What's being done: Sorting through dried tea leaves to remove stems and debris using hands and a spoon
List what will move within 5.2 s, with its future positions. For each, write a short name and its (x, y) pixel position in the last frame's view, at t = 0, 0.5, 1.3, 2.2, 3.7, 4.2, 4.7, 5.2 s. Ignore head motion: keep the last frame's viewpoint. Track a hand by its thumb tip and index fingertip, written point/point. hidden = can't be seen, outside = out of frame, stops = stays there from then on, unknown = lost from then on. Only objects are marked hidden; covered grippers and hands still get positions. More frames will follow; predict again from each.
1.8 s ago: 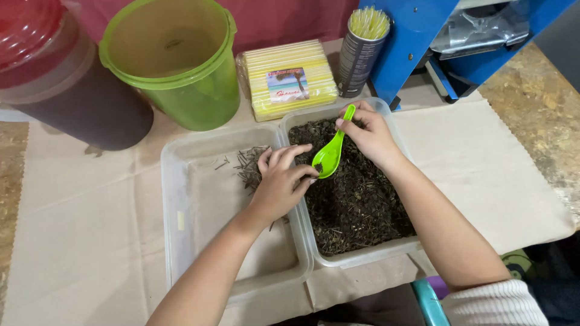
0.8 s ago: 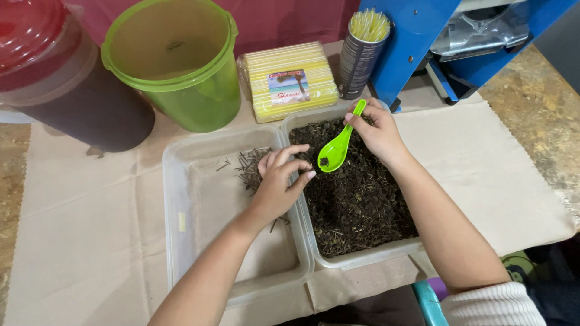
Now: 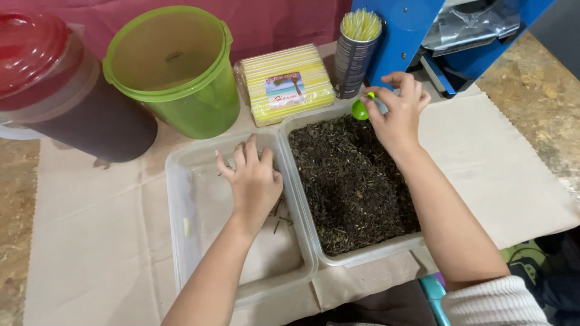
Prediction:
green plastic spoon: (363, 107) (361, 121) (356, 121) (356, 119) (331, 152) (334, 152) (336, 150) (337, 148)
left hand: (268, 176)/(266, 161) (286, 168)/(280, 157) (286, 169)/(281, 158) (286, 169)/(282, 160) (313, 182)/(316, 173) (312, 178)/(318, 175) (304, 166)/(313, 171) (311, 169)/(312, 177)
right hand: (365, 97)/(370, 94) (366, 105)/(376, 107) (364, 109)/(373, 110) (362, 104)/(373, 109) (334, 128)/(338, 132) (335, 127)/(339, 133) (340, 122)/(343, 129) (341, 122)/(344, 128)

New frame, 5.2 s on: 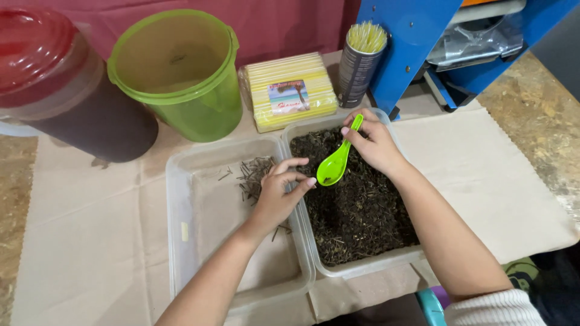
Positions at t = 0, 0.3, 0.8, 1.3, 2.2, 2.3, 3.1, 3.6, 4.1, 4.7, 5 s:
green plastic spoon: (339, 157) (338, 155) (338, 153) (336, 152) (346, 139) (344, 138) (329, 155) (330, 157) (329, 156) (343, 137) (347, 142)
left hand: (313, 177)/(313, 185) (312, 181)/(312, 179) (285, 194)/(281, 158) (313, 187)/(297, 153) (306, 186)/(304, 158) (304, 189)/(301, 155) (314, 189)/(315, 174) (316, 191)/(316, 186) (308, 180)/(310, 181) (298, 183)/(292, 163) (313, 185)/(303, 161)
right hand: (344, 130)/(347, 136) (344, 130)/(346, 135) (343, 130)/(346, 134) (338, 131)/(345, 135) (357, 116)/(359, 124) (356, 114)/(357, 122) (334, 130)/(333, 135) (334, 131)/(334, 138) (331, 137)/(335, 142) (346, 130)/(349, 125) (353, 130)/(359, 128)

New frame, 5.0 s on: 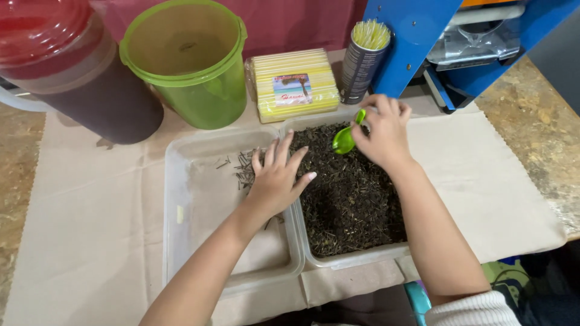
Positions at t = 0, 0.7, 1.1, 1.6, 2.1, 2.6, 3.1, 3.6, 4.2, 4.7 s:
green plastic spoon: (347, 136) (345, 142) (357, 124) (340, 124) (345, 114) (353, 126) (352, 126) (350, 130) (337, 147) (333, 154)
left hand: (312, 174)/(304, 151) (307, 167)/(299, 146) (305, 170)/(298, 145) (301, 172)/(299, 148) (304, 169)/(299, 149) (304, 169)/(298, 147) (302, 171)/(299, 148) (301, 171)/(299, 148) (306, 175)/(314, 159) (310, 177)/(315, 172)
right hand: (354, 124)/(359, 123) (353, 131)/(353, 130) (364, 119)/(364, 115) (348, 128)/(347, 122) (351, 118)/(351, 113) (360, 120)/(363, 118) (359, 120)/(361, 117) (357, 124)/(358, 121) (342, 133)/(343, 132) (333, 141)/(331, 139)

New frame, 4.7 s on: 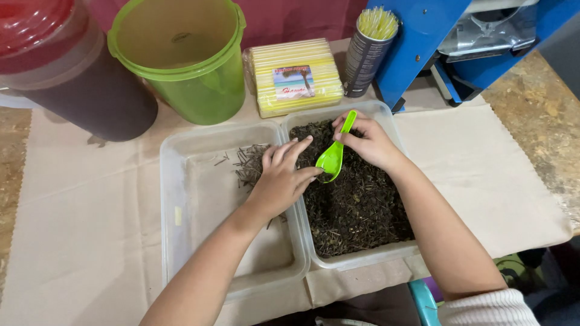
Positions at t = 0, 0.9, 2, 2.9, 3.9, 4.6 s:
green plastic spoon: (335, 151) (334, 152) (346, 119) (350, 128) (349, 133) (336, 144)
left hand: (313, 176)/(318, 171) (318, 177)/(319, 174) (276, 156)/(277, 146) (301, 168)/(303, 155) (302, 167)/(302, 155) (314, 172)/(316, 166)
right hand: (336, 137)/(334, 135) (334, 139)/(332, 138) (354, 117)/(352, 112) (358, 120)/(366, 118) (355, 127)/(361, 129) (341, 131)/(342, 135)

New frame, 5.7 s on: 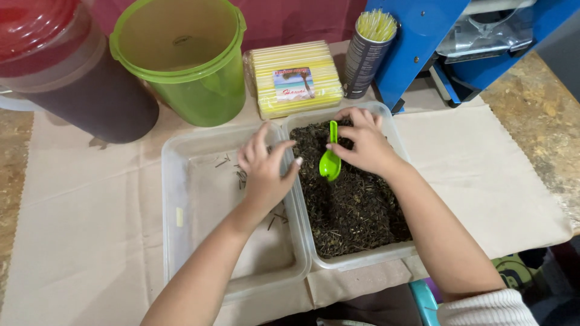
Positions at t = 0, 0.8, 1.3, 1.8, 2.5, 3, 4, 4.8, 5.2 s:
green plastic spoon: (331, 156) (346, 133) (336, 136) (347, 142) (327, 128) (326, 141) (314, 133) (328, 140) (332, 146)
right hand: (330, 146)/(338, 141) (350, 122)/(356, 122) (338, 128)/(346, 125) (350, 120)/(356, 123) (341, 130)/(339, 124) (346, 134)/(346, 132) (331, 138)/(326, 132) (339, 128)/(333, 133) (340, 132)/(341, 134)

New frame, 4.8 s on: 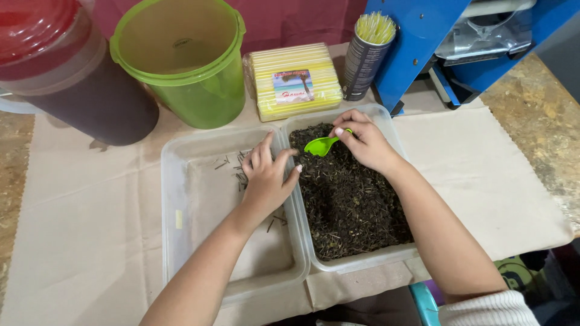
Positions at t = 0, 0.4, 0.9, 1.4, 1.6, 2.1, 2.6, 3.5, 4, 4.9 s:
green plastic spoon: (326, 142) (331, 149) (341, 139) (329, 151) (329, 152) (329, 157) (329, 158) (331, 157) (330, 156) (335, 149)
left hand: (298, 167)/(294, 155) (299, 167)/(295, 154) (300, 167)/(296, 153) (302, 172)/(305, 163) (304, 171)/(300, 164) (306, 172)/(301, 175) (270, 147)/(267, 151) (294, 166)/(295, 159) (294, 165)/(293, 161) (305, 172)/(303, 164)
right hand: (337, 131)/(332, 135) (339, 134)/(340, 137) (357, 119)/(360, 128) (344, 129)/(347, 135) (341, 131)/(343, 137) (338, 134)/(342, 141) (334, 146)/(344, 146) (340, 128)/(353, 141) (339, 128)/(351, 141) (353, 116)/(359, 132)

